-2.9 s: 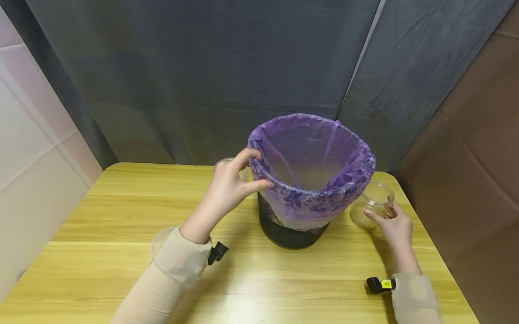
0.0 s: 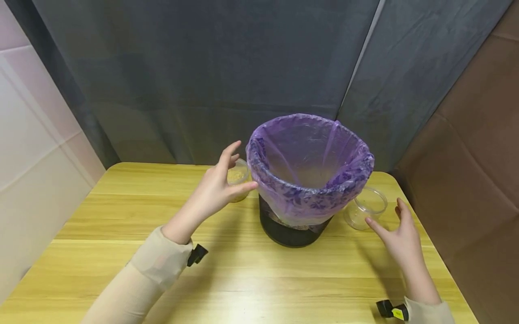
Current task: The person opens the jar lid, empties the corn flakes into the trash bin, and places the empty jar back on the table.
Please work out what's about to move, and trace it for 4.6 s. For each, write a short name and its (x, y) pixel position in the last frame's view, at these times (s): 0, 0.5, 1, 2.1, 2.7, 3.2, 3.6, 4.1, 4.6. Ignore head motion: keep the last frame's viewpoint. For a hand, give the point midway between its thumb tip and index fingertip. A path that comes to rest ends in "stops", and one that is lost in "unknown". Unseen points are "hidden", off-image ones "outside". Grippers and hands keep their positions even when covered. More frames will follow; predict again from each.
left hand: (238, 163) (224, 167) (218, 167) (218, 170) (219, 171) (217, 169) (216, 169) (214, 170) (212, 174)
right hand: (372, 206) (368, 210) (352, 226) (300, 257) (282, 266) (269, 262) (258, 254) (246, 239) (237, 230)

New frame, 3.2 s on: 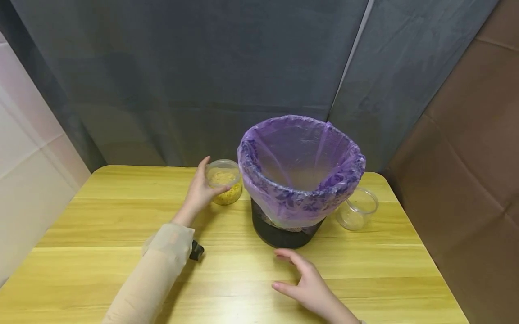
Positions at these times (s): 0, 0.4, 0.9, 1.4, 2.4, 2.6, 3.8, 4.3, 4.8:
clear jar of corn flakes: (224, 184) (224, 184) (221, 186) (221, 191) (220, 200) (220, 203) (219, 221) (223, 228) (230, 238)
round translucent plastic lid: (222, 174) (222, 174) (220, 176) (219, 180) (219, 189) (220, 192) (219, 210) (222, 218) (229, 229)
left hand: (208, 172) (208, 171) (205, 173) (203, 176) (203, 184) (203, 186) (197, 203) (200, 211) (207, 223)
right hand: (262, 265) (251, 258) (238, 242) (229, 233) (226, 223) (226, 221) (219, 219) (221, 227) (229, 242)

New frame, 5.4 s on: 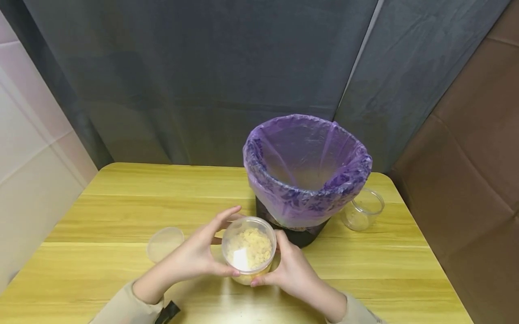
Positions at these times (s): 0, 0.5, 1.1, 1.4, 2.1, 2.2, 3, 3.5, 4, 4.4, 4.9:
clear jar of corn flakes: (250, 252) (255, 262) (260, 271) (261, 275) (260, 281) (260, 280) (260, 285) stops
round translucent plastic lid: (249, 244) (255, 256) (260, 265) (261, 270) (260, 276) (260, 276) (260, 281) stops
left hand: (230, 239) (238, 251) (244, 260) (246, 266) (247, 271) (247, 272) (251, 282) (256, 294) stops
right hand: (247, 256) (252, 267) (255, 275) (256, 280) (255, 284) stops

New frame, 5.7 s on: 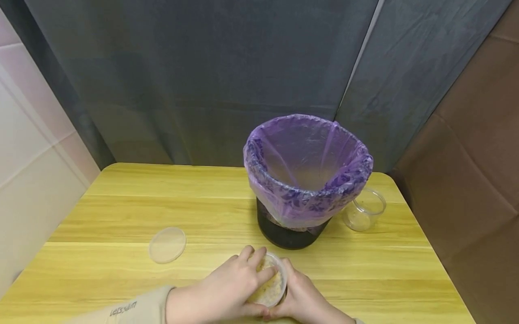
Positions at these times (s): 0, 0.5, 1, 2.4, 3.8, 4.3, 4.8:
left hand: (263, 288) (251, 287) (245, 289) (257, 290) (249, 293) (253, 295) (254, 295)

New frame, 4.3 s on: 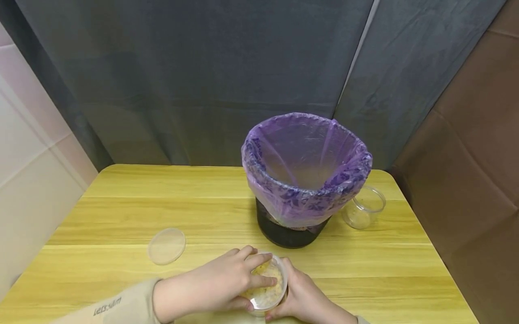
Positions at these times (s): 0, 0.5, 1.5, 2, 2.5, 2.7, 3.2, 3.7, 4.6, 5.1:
round translucent plastic lid: (262, 282) (261, 283) (262, 282) (262, 282) (262, 282) (262, 282) (262, 276) (256, 264) (238, 248) (224, 237)
left hand: (253, 295) (254, 295) (250, 290) (254, 290) (257, 287) (258, 287) (259, 278) (252, 265) (232, 248) (219, 236)

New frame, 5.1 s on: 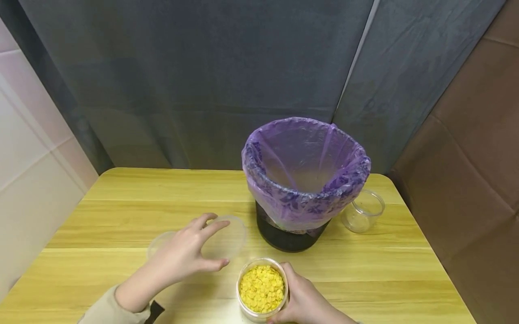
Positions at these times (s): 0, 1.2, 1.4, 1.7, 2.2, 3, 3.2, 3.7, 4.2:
clear jar of corn flakes: (262, 290) (264, 291) (264, 291) (264, 291) (264, 291) (265, 292) (265, 293) (268, 290) (275, 287)
round translucent plastic lid: (224, 239) (217, 244) (217, 247) (217, 251) stops
left hand: (219, 239) (213, 242) (212, 244) (213, 250) (212, 251) (214, 251) (213, 249) (214, 226) (216, 206)
right hand: (256, 292) (259, 293) (259, 293) (259, 293) (258, 292) (258, 291) (258, 292) (263, 292) (270, 286)

